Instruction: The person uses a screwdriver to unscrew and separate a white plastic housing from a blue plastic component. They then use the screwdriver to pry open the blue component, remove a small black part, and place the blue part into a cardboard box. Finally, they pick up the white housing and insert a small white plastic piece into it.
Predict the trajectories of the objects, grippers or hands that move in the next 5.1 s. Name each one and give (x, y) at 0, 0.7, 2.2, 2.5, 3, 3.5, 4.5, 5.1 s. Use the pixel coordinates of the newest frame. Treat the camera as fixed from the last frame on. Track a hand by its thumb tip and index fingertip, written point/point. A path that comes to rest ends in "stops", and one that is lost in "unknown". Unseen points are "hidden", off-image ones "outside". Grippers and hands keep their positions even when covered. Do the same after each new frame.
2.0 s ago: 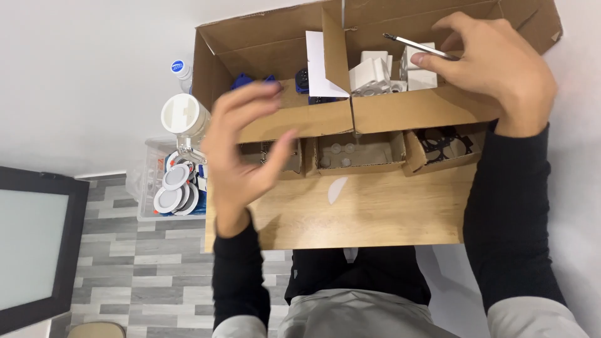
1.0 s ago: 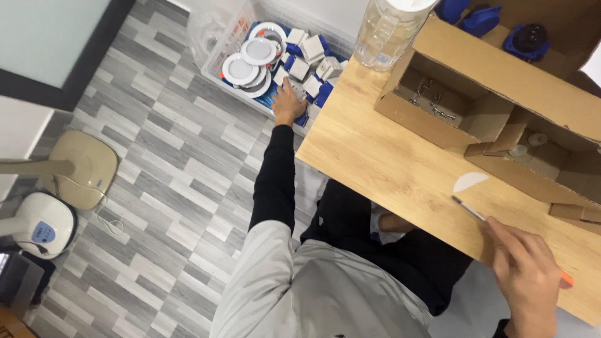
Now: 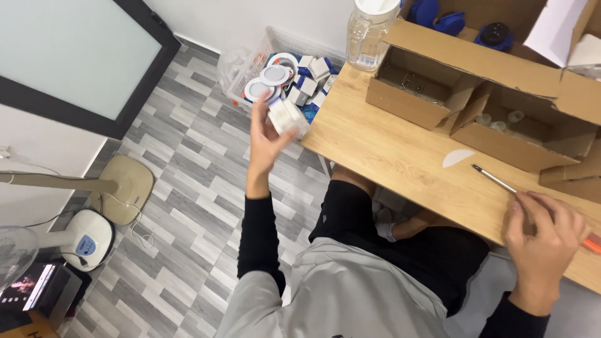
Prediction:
orange-handled screwdriver: (533, 205) (520, 194) stops
white housing with blue cap: (285, 115) (442, 180) (457, 151) (459, 154) (461, 152) (462, 152) (459, 161) (461, 156)
small white plastic insert: hidden (434, 181) (426, 176) (427, 176) (425, 172) (445, 155) (486, 120) (486, 120)
left hand: (298, 130)/(268, 91) (438, 199)/(457, 164) (443, 168)/(454, 152) (442, 169)/(456, 146) (448, 160)/(453, 148) (453, 161)/(463, 151) (482, 217)/(532, 246) (425, 179)/(444, 183)
right hand: (521, 198)/(519, 196) (425, 197)/(454, 155) (428, 182)/(464, 139) (425, 181)/(462, 141) (433, 179)/(463, 155) (434, 178)/(462, 157) (435, 184)/(465, 160) (496, 197)/(540, 184)

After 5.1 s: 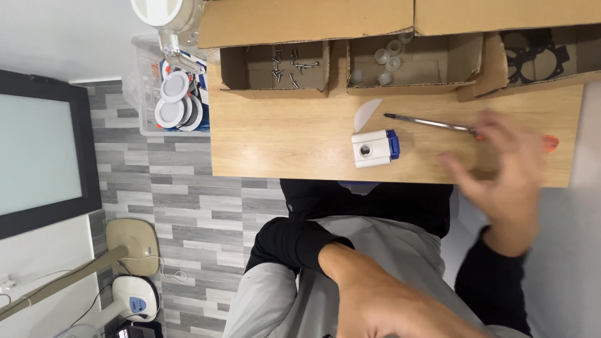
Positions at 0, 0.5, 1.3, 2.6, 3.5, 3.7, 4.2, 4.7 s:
orange-handled screwdriver: (471, 131) (476, 130) (512, 171) (488, 176) (485, 176) (488, 171) (490, 175) (489, 177)
left hand: (356, 176)/(379, 168) (391, 264)/(417, 241) (417, 189)/(404, 143) (397, 165)/(395, 149) (397, 161)/(398, 143) stops
right hand: (441, 155)/(479, 127) (502, 144)/(529, 132) (585, 173)/(578, 173) (541, 184)/(541, 180) (514, 197)/(531, 184) (526, 196)/(521, 166) (511, 200)/(534, 185) (516, 198)/(534, 188)

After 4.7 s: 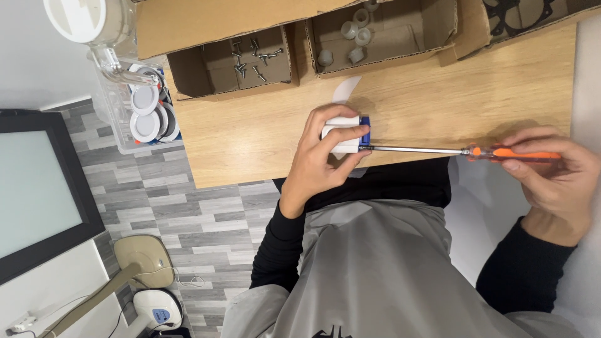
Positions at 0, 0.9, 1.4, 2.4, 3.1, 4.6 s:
orange-handled screwdriver: (467, 152) (466, 155) (472, 159) (469, 158) (474, 160) (498, 138)
left hand: (371, 149)/(366, 130) (364, 148)/(364, 130) (364, 149)/(364, 131) (363, 149)/(365, 130) (367, 148)/(366, 131) (374, 146)/(355, 113)
right hand: (501, 163)/(518, 150) (510, 157)/(512, 135) (503, 175)/(520, 163) (526, 149)/(510, 144) (527, 163)/(518, 155) (580, 138)/(564, 128)

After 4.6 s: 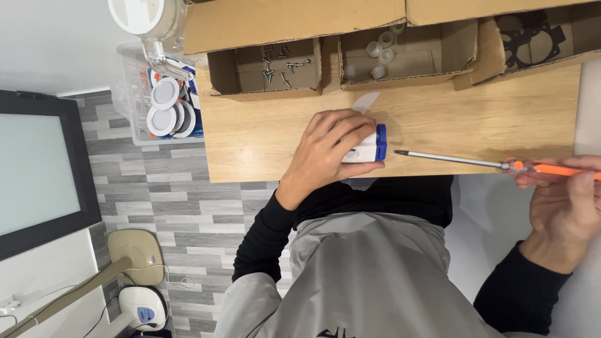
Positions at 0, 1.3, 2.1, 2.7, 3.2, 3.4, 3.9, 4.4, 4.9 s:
orange-handled screwdriver: (503, 166) (470, 168) (465, 173) (464, 166) (462, 160) (462, 156) (467, 156) (476, 149) (469, 142)
white housing with blue cap: (362, 144) (361, 142) (360, 141) (362, 137) (361, 130) (361, 129) (361, 126) (362, 125) (356, 119)
small metal screw: hidden (374, 153) (373, 157) (374, 149) (373, 138) (372, 135) (375, 132) (377, 131) (370, 125)
left hand: (386, 161)/(372, 128) (377, 154)/(379, 131) (377, 153)/(378, 131) (382, 151)/(382, 125) (383, 147)/(380, 118) (382, 145)/(379, 116) (385, 144)/(382, 113) (385, 144)/(383, 111) (370, 134)/(381, 110)
right hand: (583, 174)/(567, 163) (524, 177)/(523, 164) (502, 186)/(509, 169) (507, 170)/(503, 158) (512, 154)/(497, 158) (502, 166)/(505, 160) (525, 155)/(508, 150) (503, 172)/(531, 153) (499, 159)/(522, 149)

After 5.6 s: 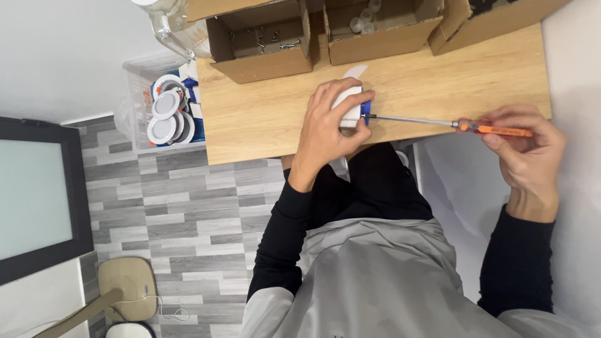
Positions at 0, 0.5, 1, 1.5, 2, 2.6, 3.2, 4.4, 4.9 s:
orange-handled screwdriver: (454, 124) (459, 110) (460, 111) (466, 112) (502, 104) (513, 122) (517, 143) (488, 147) (483, 152)
white housing with blue cap: (349, 106) (351, 98) (351, 100) (359, 108) (384, 114) (387, 115) stops
small metal screw: (365, 116) (368, 103) (367, 105) (375, 106) (322, 59) hidden hidden hidden hidden
small metal screw: hidden hidden hidden hidden hidden hidden hidden (394, 132) (387, 156)
left hand: (360, 119)/(370, 96) (361, 110)/(373, 88) (362, 111)/(374, 89) (374, 107)/(377, 105) (320, 65)/(319, 58) (392, 133)/(373, 98) (408, 140)/(388, 110) (391, 131)/(404, 117) (388, 133)/(404, 120)
right hand: (485, 138)/(499, 127) (492, 117)/(500, 105) (495, 115)/(500, 106) (497, 123)/(506, 115) (544, 116)/(548, 110) (553, 138)/(559, 123) (592, 137)/(581, 127) (555, 139)/(547, 135) (530, 159)/(541, 142)

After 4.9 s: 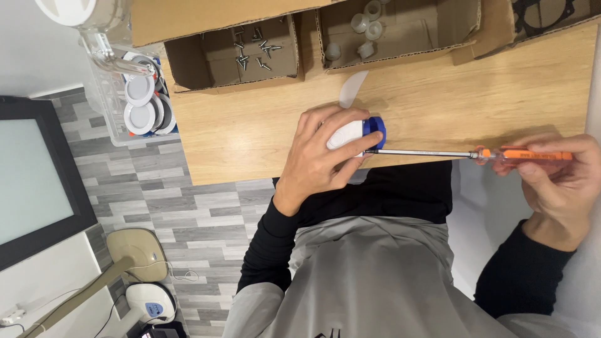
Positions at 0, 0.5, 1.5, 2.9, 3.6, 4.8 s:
right hand: (524, 169)/(540, 149) (523, 156)/(523, 140) (512, 165)/(530, 150) (509, 163)/(526, 153) (509, 163)/(527, 149) (514, 166)/(522, 157)

